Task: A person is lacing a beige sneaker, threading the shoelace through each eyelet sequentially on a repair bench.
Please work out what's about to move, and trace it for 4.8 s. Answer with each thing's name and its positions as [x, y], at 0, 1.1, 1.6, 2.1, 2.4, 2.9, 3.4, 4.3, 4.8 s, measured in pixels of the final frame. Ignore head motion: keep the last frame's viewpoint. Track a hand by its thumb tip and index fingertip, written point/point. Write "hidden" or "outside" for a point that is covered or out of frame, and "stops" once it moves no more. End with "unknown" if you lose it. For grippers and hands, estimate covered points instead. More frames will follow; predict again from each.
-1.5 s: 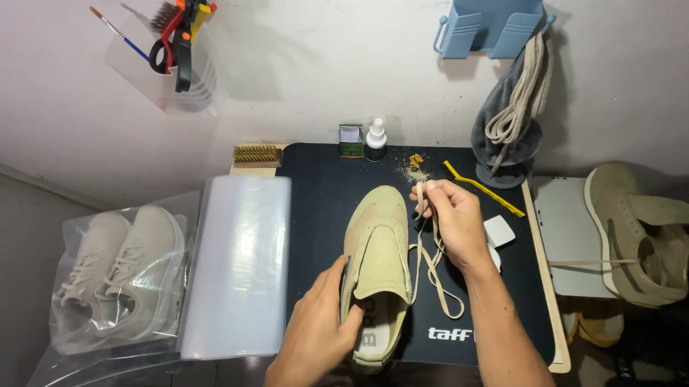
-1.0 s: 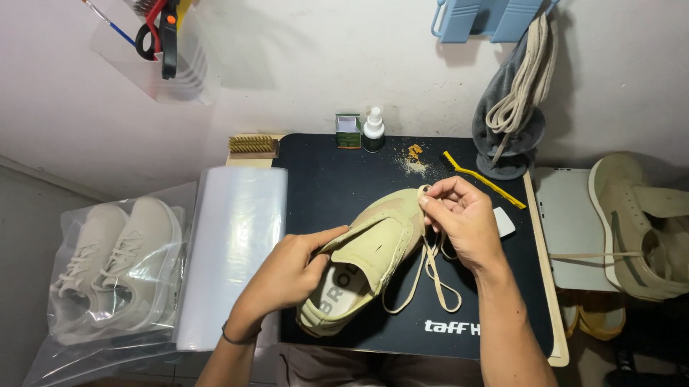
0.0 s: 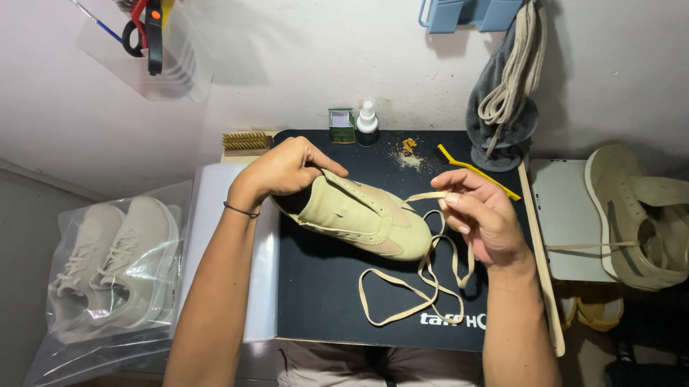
beige sneaker with lettered insole: [353, 215] [341, 203] [339, 200] [341, 200] [347, 201] [349, 205] [348, 202] stops
flat beige shoelace: [431, 263] [423, 262] [416, 259] [418, 265] [423, 269] [425, 270] [425, 269] [418, 262] [422, 267]
left hand: [318, 174]/[348, 173] [399, 190]/[402, 187] [377, 184]/[377, 184] [366, 201]/[365, 196] [367, 203]/[367, 200] [374, 201]/[373, 200] [376, 200]/[374, 200] [375, 195]/[373, 198] [368, 198]/[366, 202]
right hand: [448, 197]/[436, 181] [431, 188]/[424, 177] [391, 182]/[387, 176] [394, 182]/[383, 178] [392, 195]/[390, 189] [399, 191]/[392, 186] [394, 195]/[392, 190] [394, 190]/[381, 188] [378, 204]/[380, 189]

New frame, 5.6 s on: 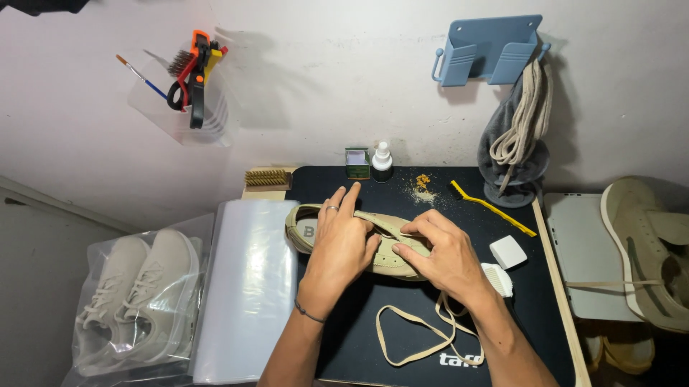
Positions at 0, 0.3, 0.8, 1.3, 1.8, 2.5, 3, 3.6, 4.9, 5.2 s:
beige sneaker with lettered insole: [369, 240] [371, 240] [371, 241] [367, 240] [360, 242] [362, 254] [361, 256] [360, 257] [367, 252] [366, 254]
left hand: [375, 242]/[371, 232] [381, 241]/[372, 240] [390, 244]/[387, 240] [337, 222]/[330, 230] [283, 203]/[281, 207] [267, 247]/[262, 239] [311, 251]/[306, 256] [271, 252]/[273, 263] [366, 251]/[363, 249] [379, 244]/[373, 246]
right hand: [398, 245]/[402, 232] [397, 248]/[402, 232] [396, 256]/[402, 233] [393, 257]/[402, 232] [399, 248]/[402, 230] [403, 235]/[404, 221] stops

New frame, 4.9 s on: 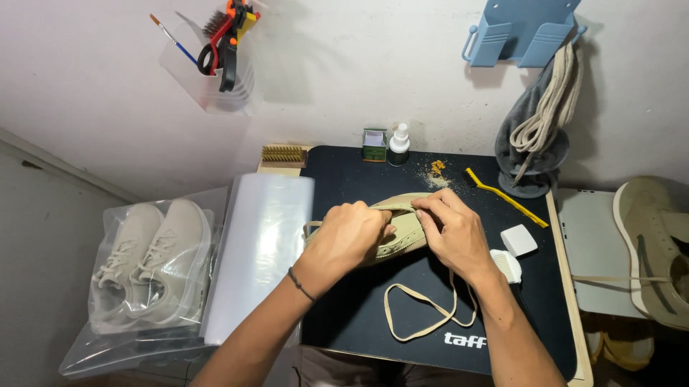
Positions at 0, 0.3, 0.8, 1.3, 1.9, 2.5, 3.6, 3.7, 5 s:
flat beige shoelace: [449, 286] [451, 285] [453, 283] [452, 280] [447, 275] [444, 268] [418, 217] [418, 217] [424, 232]
left hand: [382, 228]/[378, 227] [394, 224]/[388, 226] [397, 215]/[392, 217] [374, 223]/[366, 225] [344, 229]/[334, 237] [329, 219]/[321, 233] [286, 223]/[288, 219] [298, 215]/[302, 207] [355, 234]/[360, 227]
right hand: [419, 210]/[414, 204] [419, 212]/[412, 207] [420, 210]/[412, 206] [416, 212]/[413, 208] [417, 208]/[413, 203] [415, 214]/[413, 214] [425, 219]/[420, 216] [425, 220]/[420, 217] [438, 231]/[430, 225]

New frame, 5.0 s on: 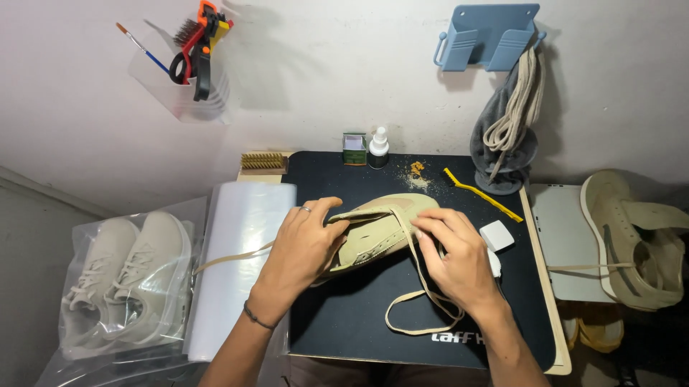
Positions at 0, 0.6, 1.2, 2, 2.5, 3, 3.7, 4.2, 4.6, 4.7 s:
flat beige shoelace: [407, 231] [405, 229] [404, 226] [399, 221] [399, 220] [414, 231] [416, 221] [422, 216] [412, 216] [411, 217]
left hand: [339, 236]/[344, 230] [339, 226]/[339, 227] [340, 229]/[339, 234] [300, 234]/[299, 246] [331, 227]/[326, 222] [402, 228]/[402, 222] [409, 214]/[407, 211] [396, 203]/[394, 199] [392, 193]/[389, 195] [394, 194]/[391, 195]
right hand: [420, 229]/[412, 223] [405, 215]/[393, 210] [404, 215]/[393, 210] [406, 218]/[391, 212] [405, 228]/[402, 223] [425, 240]/[422, 241] [415, 213]/[405, 226] [445, 230]/[433, 238] [428, 247]/[430, 254] [422, 256]/[426, 263]

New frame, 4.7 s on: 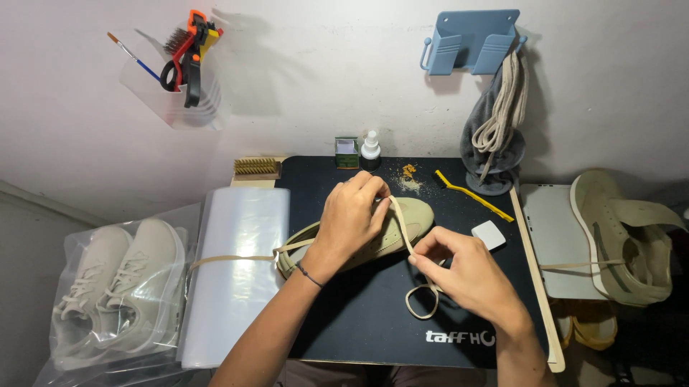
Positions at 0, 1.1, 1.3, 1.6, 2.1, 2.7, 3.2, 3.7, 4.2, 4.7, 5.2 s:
flat beige shoelace: [402, 220] [401, 213] [407, 206] [412, 210] [411, 207] [413, 200] [407, 205] [409, 197] [403, 212] [402, 209] [399, 215]
left hand: [385, 197]/[382, 199] [384, 197]/[383, 197] [385, 201]/[382, 199] [405, 218]/[414, 188] [397, 192]/[402, 188] [393, 198]/[393, 198] [406, 193]/[406, 201] [407, 178]/[413, 202] [399, 196]/[402, 200] [400, 199]/[398, 231] [395, 181]/[397, 185]
right hand: [413, 259]/[418, 265] [408, 228]/[415, 240] [411, 216]/[418, 230] [413, 212]/[418, 226] [410, 220]/[418, 234] [411, 213]/[417, 227] [403, 221]/[407, 232] [403, 220]/[408, 233] [397, 229]/[404, 238] [401, 222]/[408, 235] [394, 247]/[404, 254]

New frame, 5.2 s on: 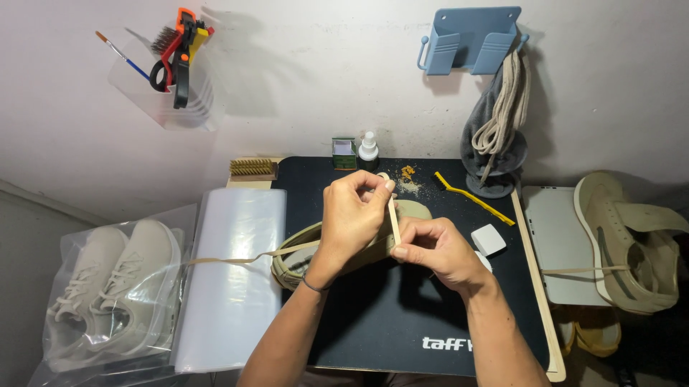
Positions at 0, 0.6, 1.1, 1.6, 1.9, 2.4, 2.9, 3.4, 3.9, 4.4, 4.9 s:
flat beige shoelace: [393, 218] [400, 211] [401, 208] [390, 214] [397, 210] [398, 209] [386, 218] [390, 223] [425, 204] [409, 230] [397, 237]
left hand: [389, 183]/[392, 187] [403, 216]/[403, 222] [411, 219]/[400, 234] [383, 175]/[387, 182] [390, 184]/[386, 197] [401, 213]/[399, 228] [377, 168]/[379, 178] [371, 162]/[375, 173] [424, 185]/[427, 189] [403, 242]/[412, 242] [385, 229]/[383, 227]
right hand: [388, 251]/[399, 259] [381, 234]/[392, 245] [386, 237]/[397, 246] [383, 262]/[396, 267] [397, 232]/[410, 246] [387, 236]/[394, 243] [385, 268]/[396, 272] [410, 315]/[412, 310] [399, 245]/[403, 239] [401, 241]/[405, 234] [402, 237]/[405, 230]

